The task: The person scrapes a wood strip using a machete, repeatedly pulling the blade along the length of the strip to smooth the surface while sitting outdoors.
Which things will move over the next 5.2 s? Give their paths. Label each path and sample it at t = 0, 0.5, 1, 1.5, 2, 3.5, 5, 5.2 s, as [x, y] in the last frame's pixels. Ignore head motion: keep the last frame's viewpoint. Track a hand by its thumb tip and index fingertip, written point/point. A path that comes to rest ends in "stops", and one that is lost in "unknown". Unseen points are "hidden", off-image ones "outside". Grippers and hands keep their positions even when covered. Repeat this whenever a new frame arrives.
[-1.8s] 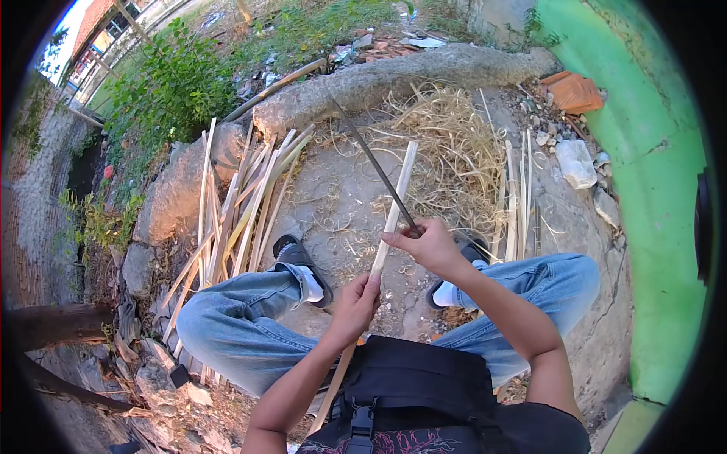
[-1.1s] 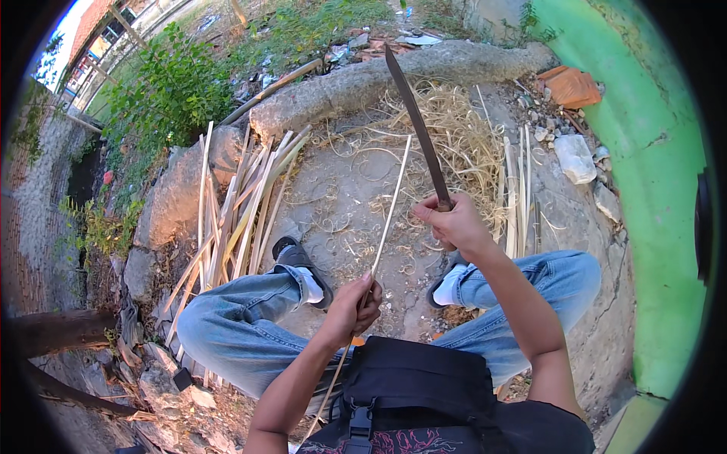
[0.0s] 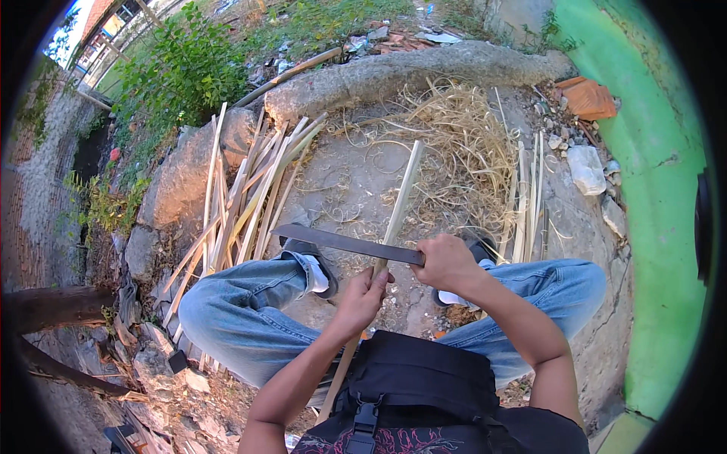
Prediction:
machete with wooden handle: [358, 246] [394, 193] [434, 164] [394, 187] [440, 156] [366, 228] [372, 218] [447, 170]
long pale wood strip: [378, 270] [374, 276] [371, 266] [370, 274] [359, 267] [366, 264] [361, 269] [363, 278]
left hand: [387, 271]/[393, 280] [381, 272]/[382, 286] [375, 262]/[379, 275] [373, 268]/[372, 281] [363, 264]/[363, 277] [366, 262]/[369, 279] [362, 266]/[366, 287] [362, 271]/[364, 290]
right hand: [417, 260]/[425, 257] [439, 218]/[443, 217] [450, 198]/[456, 204] [432, 220]/[437, 217] [454, 191]/[458, 196] [423, 242]/[429, 239] [427, 233]/[432, 228] [466, 209]/[472, 210]

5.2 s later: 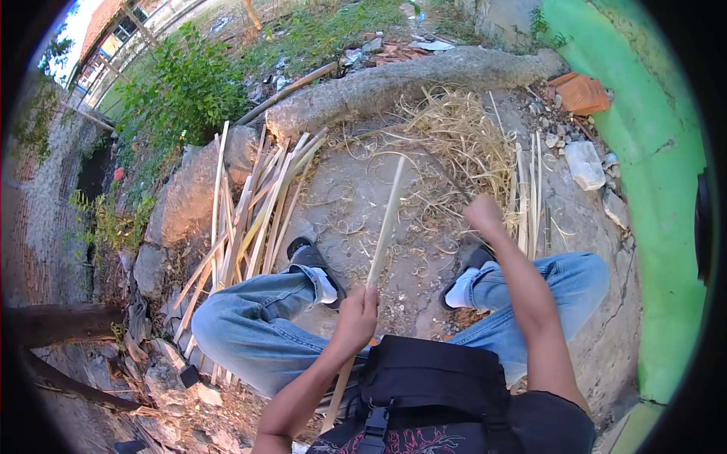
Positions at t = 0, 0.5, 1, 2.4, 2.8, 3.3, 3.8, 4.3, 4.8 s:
machete with wooden handle: [448, 177] [397, 185] [382, 255] [445, 179] [443, 157] [420, 193] [453, 161] [446, 168] [394, 210]
long pale wood strip: [370, 286] [375, 268] [382, 274] [390, 291] [385, 280] [388, 289] [381, 280] [390, 273] [387, 272]
left hand: [369, 279]/[372, 297] [374, 264]/[383, 286] [384, 270]/[391, 289] [393, 283]/[394, 304] [386, 273]/[390, 292] [389, 284]/[388, 301] [382, 275]/[387, 294] [386, 268]/[401, 286] [387, 270]/[401, 283]
right hand: [469, 214]/[474, 215] [444, 218]/[455, 224] [433, 273]/[440, 269] [468, 219]/[475, 221] [463, 205]/[468, 214] [453, 225]/[459, 225] [460, 204]/[467, 212] [445, 215]/[468, 230] [443, 241]/[456, 237]

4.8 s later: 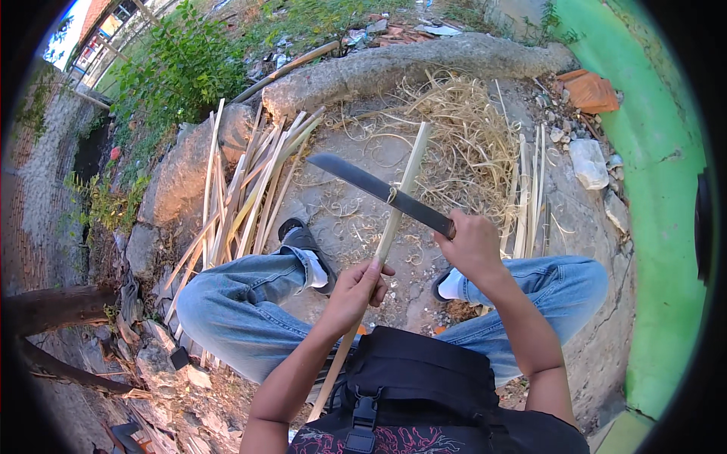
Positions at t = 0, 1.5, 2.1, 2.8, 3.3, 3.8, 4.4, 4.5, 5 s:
machete with wooden handle: [389, 195] [488, 161] [488, 170] [522, 159] [516, 162] [512, 151] [365, 222] [360, 235] [363, 227]
long pale wood strip: [377, 261] [389, 263] [400, 267] [403, 271] [405, 274] [408, 271] [372, 258] stops
left hand: [378, 258]/[392, 273] [380, 258]/[395, 278] [389, 273]/[404, 292] [390, 275]/[401, 293] [390, 276]/[407, 288] [392, 280]/[408, 290] [380, 264]/[386, 269] [379, 263]/[381, 266] [378, 260]/[380, 262]
right hand: [438, 231]/[453, 227] [452, 207]/[468, 215] [440, 213]/[459, 216] [469, 181]/[489, 185] [475, 176]/[490, 185] [465, 175]/[485, 183] [421, 251]/[434, 250] [416, 258]/[427, 255] [412, 254]/[420, 254]

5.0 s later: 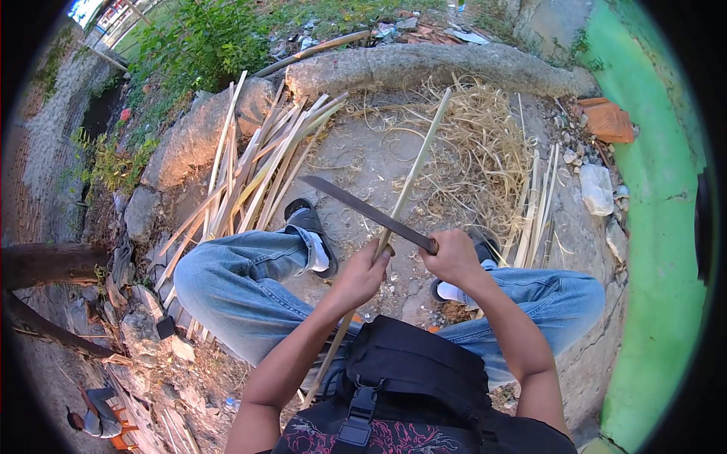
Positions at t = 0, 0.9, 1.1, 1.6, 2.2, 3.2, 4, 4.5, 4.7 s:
machete with wooden handle: [376, 216] [383, 220] [399, 204] [359, 229] [457, 162] [482, 177] [394, 190] [394, 179] [356, 232]
long pale wood strip: [382, 244] [378, 260] [376, 261] [373, 253] [375, 241] [385, 248] [374, 255] [378, 238] [377, 240]
left hand: [388, 249]/[389, 252] [388, 274]/[375, 273] [388, 274]/[376, 273] [372, 248]/[371, 269] [373, 239]/[375, 262] [377, 251]/[375, 271] [375, 254]/[374, 271] [372, 237]/[380, 257] [374, 240]/[376, 260]
right hand: [422, 248]/[429, 250] [421, 247]/[424, 245] [433, 236]/[437, 235] [415, 248]/[422, 245] [449, 207]/[455, 218] [476, 207]/[478, 214] [431, 231]/[437, 232] [433, 223]/[439, 231] [409, 258]/[413, 255]

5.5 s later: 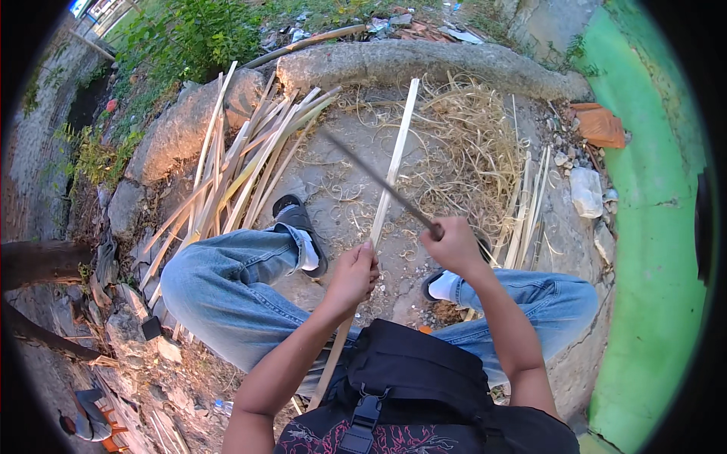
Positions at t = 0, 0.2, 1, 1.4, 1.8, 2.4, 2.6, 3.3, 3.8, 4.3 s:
machete with wooden handle: [384, 184] [391, 188] [429, 174] [397, 179] [370, 216] [439, 166] [361, 217] [405, 166] [367, 220] [353, 225]
long pale wood strip: [374, 239] [372, 250] [380, 265] [383, 248] [380, 251] [376, 253] [372, 246] [370, 251] [376, 248] [365, 244]
left hand: [369, 235]/[373, 260] [371, 243]/[373, 269] [379, 254]/[376, 279] [378, 245]/[382, 267] [379, 249]/[379, 261] [379, 250]/[379, 263] [376, 244]/[375, 257] [373, 248]/[374, 257] [375, 251]/[370, 259] [368, 246]/[365, 254]
right hand: [430, 224]/[436, 231] [430, 230]/[432, 229] [447, 221]/[452, 225] [434, 228]/[441, 233] [419, 245]/[422, 245] [451, 205]/[454, 212] [419, 235]/[423, 234] [445, 204]/[450, 205] [416, 251]/[422, 249] [406, 252]/[412, 250]

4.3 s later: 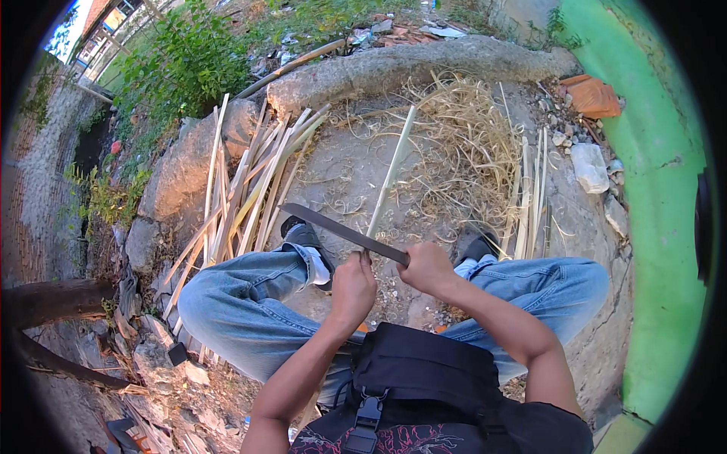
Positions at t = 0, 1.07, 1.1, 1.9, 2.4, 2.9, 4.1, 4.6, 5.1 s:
machete with wooden handle: [353, 236] [421, 174] [414, 171] [354, 225] [429, 170] [469, 179] [443, 164] [408, 190] [497, 149]
long pale wood strip: [365, 253] [379, 270] [375, 263] [370, 251] [370, 246] [376, 253] [375, 246] [381, 249] [371, 252]
left hand: [366, 254]/[366, 262] [374, 263]/[375, 272] [373, 261]/[374, 271] [371, 251]/[371, 261] [367, 245]/[372, 255] [371, 259]/[373, 267] [375, 245]/[377, 252] [383, 250]/[380, 258] [372, 252]/[372, 261]
right hand: [407, 256]/[414, 253] [433, 223]/[438, 225] [431, 222]/[436, 225] [409, 237]/[413, 237] [435, 208]/[440, 215] [470, 205]/[474, 210] [455, 197]/[458, 204] [454, 224]/[462, 221] [492, 182]/[495, 190]

